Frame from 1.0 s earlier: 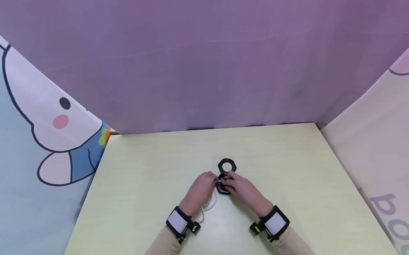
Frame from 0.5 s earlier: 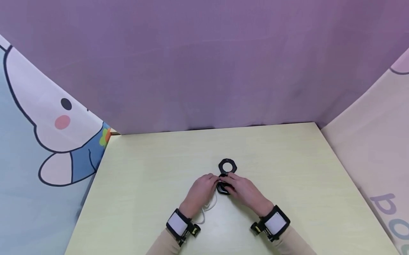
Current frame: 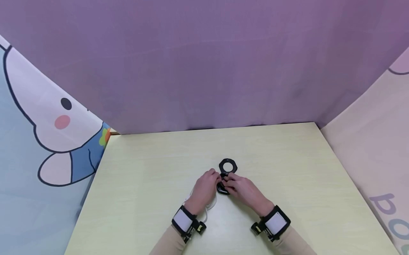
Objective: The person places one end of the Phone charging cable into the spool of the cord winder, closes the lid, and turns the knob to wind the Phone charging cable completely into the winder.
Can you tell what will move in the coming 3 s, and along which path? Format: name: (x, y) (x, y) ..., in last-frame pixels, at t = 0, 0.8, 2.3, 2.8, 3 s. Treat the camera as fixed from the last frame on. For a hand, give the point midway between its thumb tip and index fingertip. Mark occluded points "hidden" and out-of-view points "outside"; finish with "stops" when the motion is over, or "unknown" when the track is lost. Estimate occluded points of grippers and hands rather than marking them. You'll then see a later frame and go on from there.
white phone charging cable: (213, 203) (212, 203) (190, 199) stops
right hand: (223, 187) (222, 188) (224, 188) (223, 186) (220, 179)

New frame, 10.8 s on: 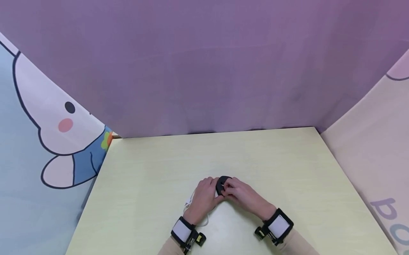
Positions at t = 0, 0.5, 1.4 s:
right hand: (223, 197) (223, 189) (225, 187)

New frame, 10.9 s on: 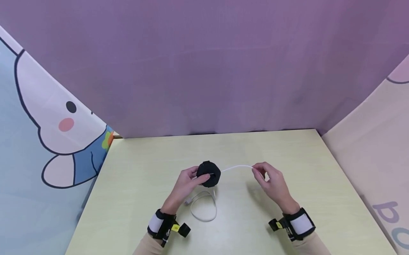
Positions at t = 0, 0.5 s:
black cord winder: (208, 174) (216, 177)
right hand: (253, 171) (235, 174)

